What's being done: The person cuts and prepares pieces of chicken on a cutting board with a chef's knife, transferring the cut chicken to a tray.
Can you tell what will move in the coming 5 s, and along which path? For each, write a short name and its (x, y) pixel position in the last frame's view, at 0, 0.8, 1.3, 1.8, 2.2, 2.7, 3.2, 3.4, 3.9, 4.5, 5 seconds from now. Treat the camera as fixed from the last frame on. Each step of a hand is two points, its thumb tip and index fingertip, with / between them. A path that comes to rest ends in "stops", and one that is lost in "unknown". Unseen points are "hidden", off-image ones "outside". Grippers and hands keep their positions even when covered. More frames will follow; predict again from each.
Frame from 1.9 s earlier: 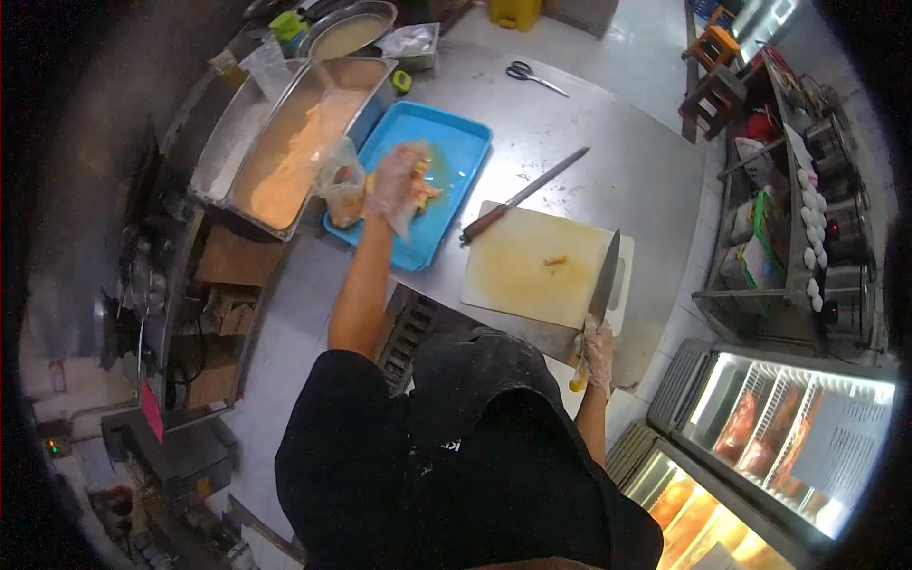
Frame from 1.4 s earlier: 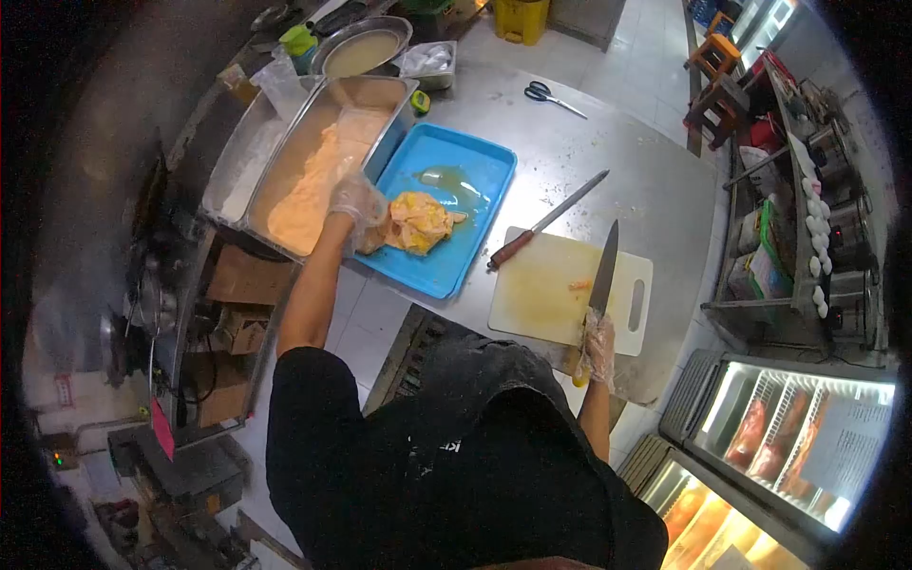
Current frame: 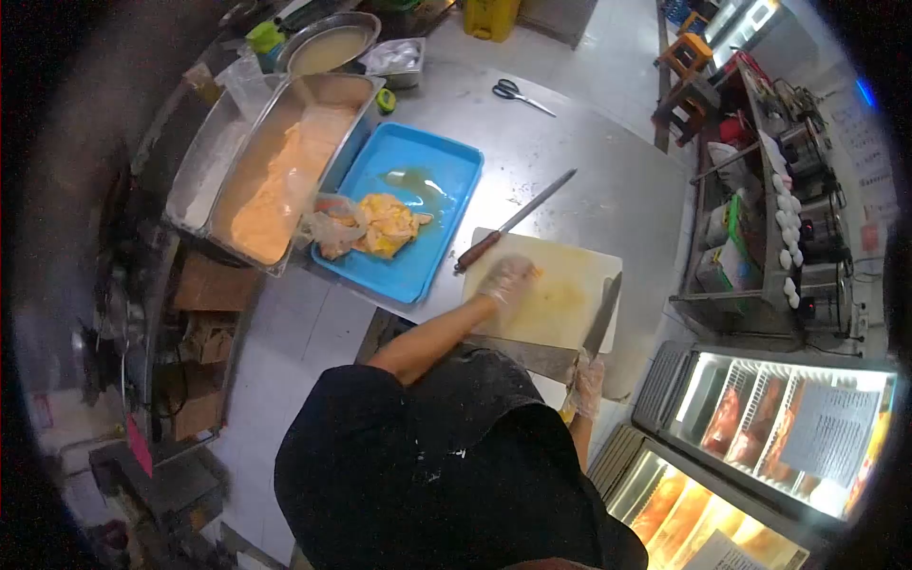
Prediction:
chef's knife with yellow handle: (594, 339) (584, 307) (576, 314) (585, 312) (579, 311) (581, 316) (583, 304) (583, 306) (580, 316) (573, 312) (565, 314)
large raw chicken piece: (388, 225) (391, 221) (402, 224) (419, 198) (419, 198) (419, 198) (412, 188) (417, 190) (439, 206) (422, 200) (422, 200)
raw chicken strip: hidden hidden hidden (427, 231) (425, 229) (408, 230) (392, 197) (385, 168) (441, 160) (545, 285) (548, 291)
left hand: (532, 272)/(528, 269) (390, 227)/(390, 219) (391, 229)/(390, 218) (416, 229)/(394, 227) (426, 218)/(409, 232) (400, 229)/(399, 227) (400, 197)/(390, 209) (395, 168)/(387, 177) (452, 175)/(452, 184) (537, 283)/(529, 274) (542, 296)/(538, 287)
right hand: (579, 357)/(578, 358) (576, 323)/(573, 329) (565, 327)/(561, 333) (573, 327)/(576, 330) (567, 326)/(575, 326) (568, 332)/(571, 335) (572, 320)/(578, 321) (572, 319)/(572, 324) (571, 329)/(571, 335) (568, 335)/(573, 331) (558, 333)/(563, 335)

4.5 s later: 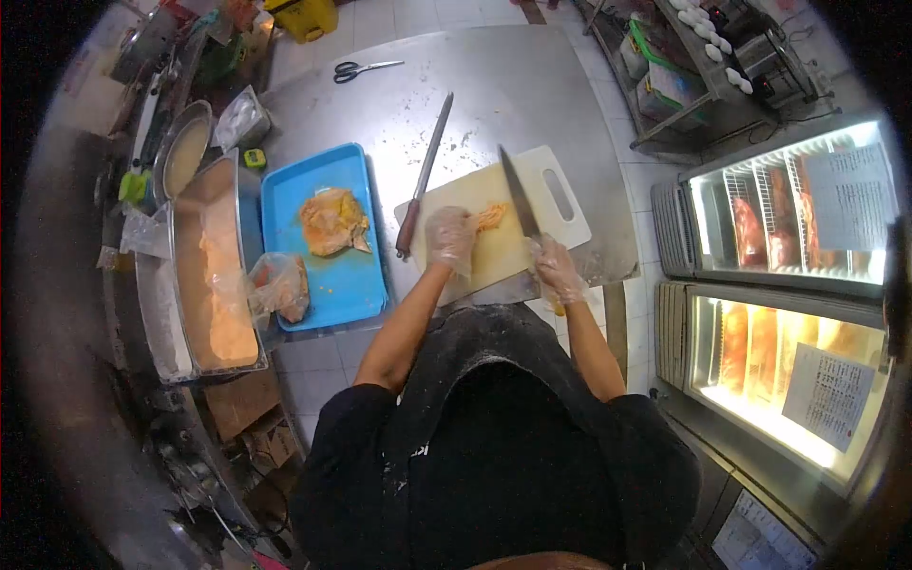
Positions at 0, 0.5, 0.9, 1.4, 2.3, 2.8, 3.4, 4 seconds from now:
chef's knife with yellow handle: (529, 225) (523, 231) (529, 260) (505, 236) (519, 286) (491, 230) (502, 246) (502, 240)
raw chicken strip: (486, 218) (488, 224) (499, 223) (490, 227) (485, 236) (472, 236) (457, 237) (457, 231)
left hand: (477, 221)/(467, 217) (487, 232)/(478, 225) (495, 225)/(486, 220) (488, 233)/(475, 227) (481, 240)/(471, 238) (471, 243)/(466, 237) (451, 241)/(444, 245) (466, 226)/(463, 241)
right hand: (537, 249)/(541, 242) (528, 253)/(535, 251) (535, 280)/(540, 276) (511, 261)/(515, 260) (522, 301)/(533, 304) (495, 256)/(506, 254) (506, 270)/(516, 266) (512, 269)/(514, 258)

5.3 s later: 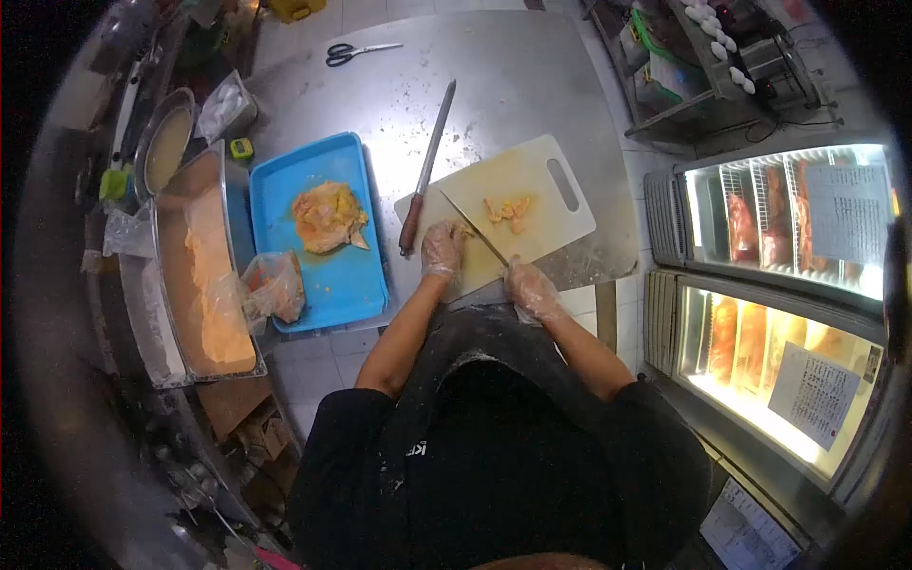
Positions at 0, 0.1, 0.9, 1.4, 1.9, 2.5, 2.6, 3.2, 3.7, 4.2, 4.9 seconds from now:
chef's knife with yellow handle: (497, 255) (508, 238) (552, 236) (544, 241) (566, 243) (571, 235) (568, 236) (556, 225) (531, 210) (547, 227) (537, 228)
raw chicken strip: (506, 211) (506, 211) (513, 212) (508, 208) (503, 212) (509, 208) (510, 208) (300, 233) hidden hidden hidden
raw chicken strip: hidden hidden hidden hidden hidden hidden hidden hidden (356, 245) (356, 245) (351, 227)
left hand: (462, 230)/(454, 234) (465, 231)/(458, 233) (502, 236)/(491, 200) (518, 234)/(523, 196) (499, 228)/(501, 216) (520, 216)/(517, 203) (514, 216)/(512, 205) (302, 226)/(308, 216) (290, 273)/(278, 272) (270, 249)/(259, 255) (354, 235)/(351, 238)
right hand: (507, 271)/(515, 267) (512, 264)/(522, 258) (550, 258)/(557, 256) (545, 264)/(555, 258) (560, 264)/(569, 271) (565, 257)/(572, 263) (561, 257)/(569, 262) (552, 243)/(557, 256) (530, 233)/(534, 231) (542, 245)/(545, 250) (534, 250)/(539, 245)

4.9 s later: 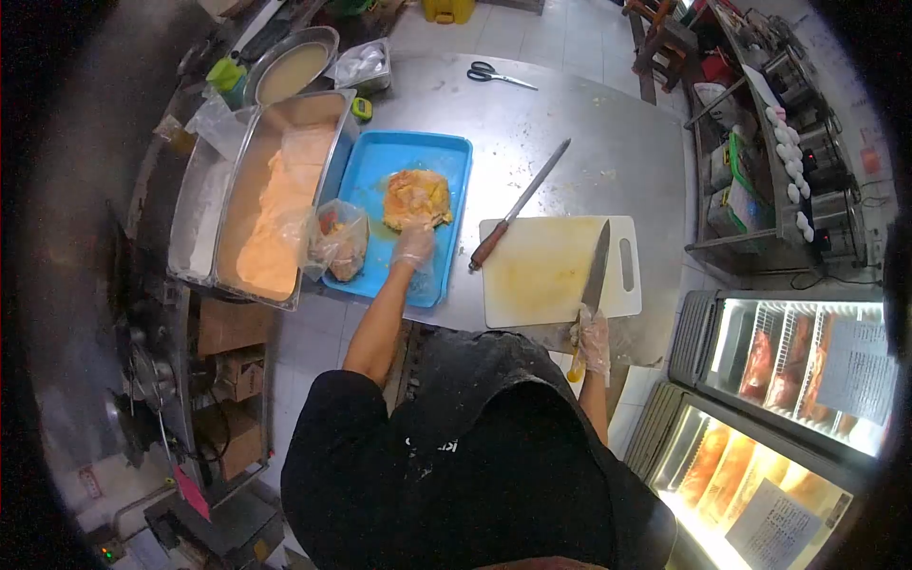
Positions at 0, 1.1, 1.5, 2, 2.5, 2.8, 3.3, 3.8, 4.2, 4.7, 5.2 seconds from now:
chef's knife with yellow handle: (591, 292) (612, 306) (582, 287) (575, 277) (577, 308) (570, 272) (570, 277) (568, 329) (557, 274) (553, 298) (557, 296)
raw chicken strip: (432, 222) (568, 279) (573, 287) (566, 290) (564, 280) (558, 284) (558, 283) (551, 280) (543, 284) (546, 285) (549, 274)
left hand: (430, 231)/(426, 233) (550, 277)/(536, 268) (569, 290)/(566, 282) (562, 290)/(555, 284) (562, 286)/(554, 281) (555, 287)/(549, 282) (548, 281)/(540, 278) (543, 281)/(535, 278) (540, 286)/(531, 283) (539, 285)/(533, 281) (539, 276)/(535, 273)
right hand: (582, 310)/(586, 309) (600, 322)/(602, 327) (578, 311)/(583, 310) (572, 304)/(577, 302) (573, 328)/(579, 329) (560, 296)/(565, 296) (566, 299)/(569, 300) (568, 349)/(572, 352) (552, 301)/(558, 299) (549, 325)/(555, 325) (554, 319)/(562, 320)

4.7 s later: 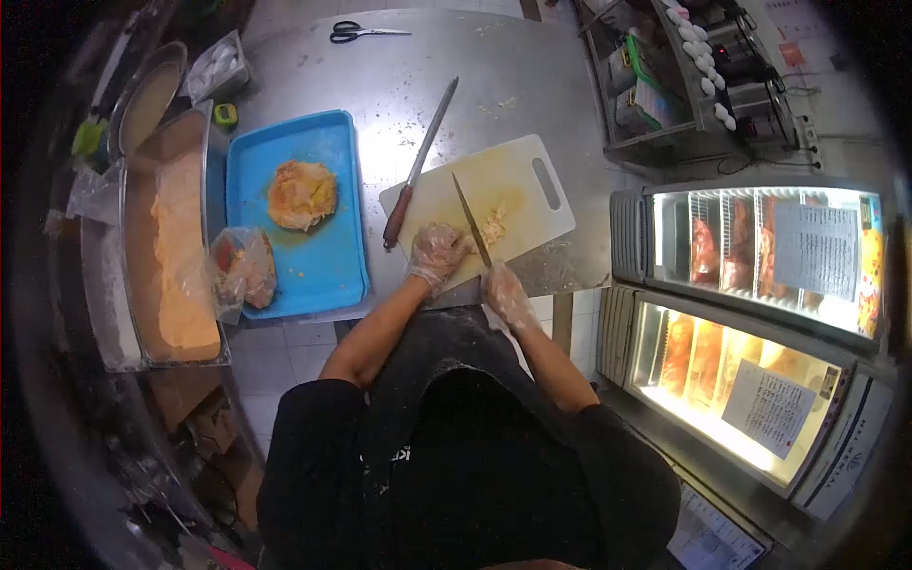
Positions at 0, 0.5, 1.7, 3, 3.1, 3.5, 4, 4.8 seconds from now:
chef's knife with yellow handle: (482, 249) (485, 247) (515, 275) (478, 237) (477, 235) (384, 241) (435, 172) (615, 243)
raw chicken strip: (472, 242) (470, 228) (477, 219) (453, 200) (451, 201) (320, 218) (222, 266) hidden
left hand: (463, 244)/(456, 241) (460, 233)/(455, 230) (466, 222)/(457, 223) (460, 205)/(447, 197) (460, 202)/(447, 193) (326, 220)/(306, 211) (234, 254)/(234, 254) (446, 261)/(452, 246)
right hand: (486, 279)/(492, 277) (489, 272)/(498, 269) (527, 296)/(532, 295) (478, 257)/(485, 259) (482, 257)/(488, 256) (414, 269)/(421, 254) (442, 200)/(443, 188) (629, 254)/(631, 254)

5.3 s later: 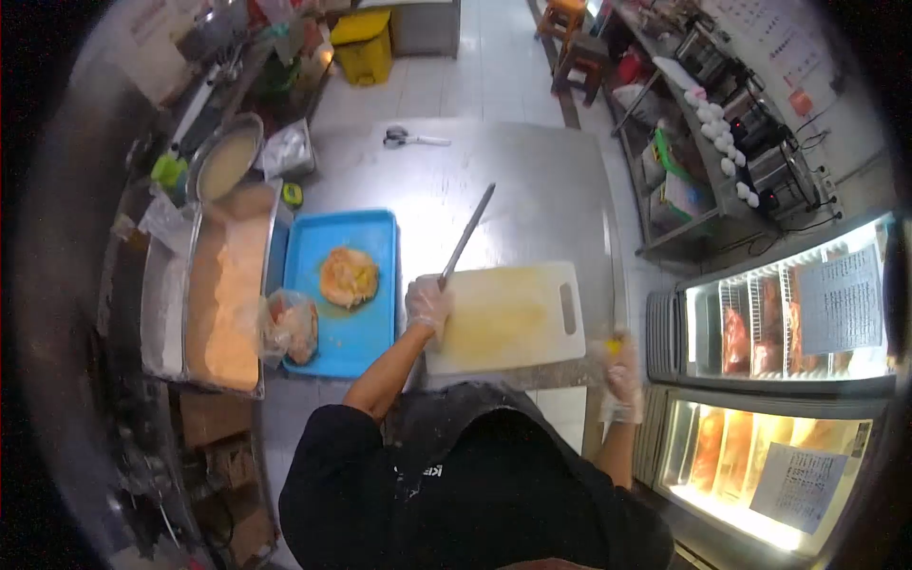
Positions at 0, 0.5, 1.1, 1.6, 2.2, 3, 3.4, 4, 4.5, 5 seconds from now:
chef's knife with yellow handle: (617, 306) (474, 262) (506, 246) (491, 282) (531, 306) (459, 275) (498, 285) (497, 317) (473, 295) (455, 292)
honing steel with wooden handle: (456, 255) (481, 264) (479, 272) (471, 267) (472, 266) (468, 269) (467, 276) (466, 267) (475, 267) (463, 265)
left hand: (449, 288)/(441, 283) (455, 323)/(446, 323) (444, 342)/(434, 341) (437, 341)/(426, 336) (431, 336)/(423, 337) (422, 332)/(413, 336) (426, 336)/(417, 340) (426, 340)/(417, 338) (436, 344)/(430, 338) (430, 338)/(420, 338)
right hand: (605, 351)/(609, 340) (510, 288)/(515, 288) (507, 282)/(511, 287) (503, 301)/(507, 300) (528, 322)/(533, 321) (473, 290)/(481, 287) (488, 304)/(493, 308) (519, 328)/(524, 332) (506, 300)/(511, 306) (478, 292)/(483, 291)

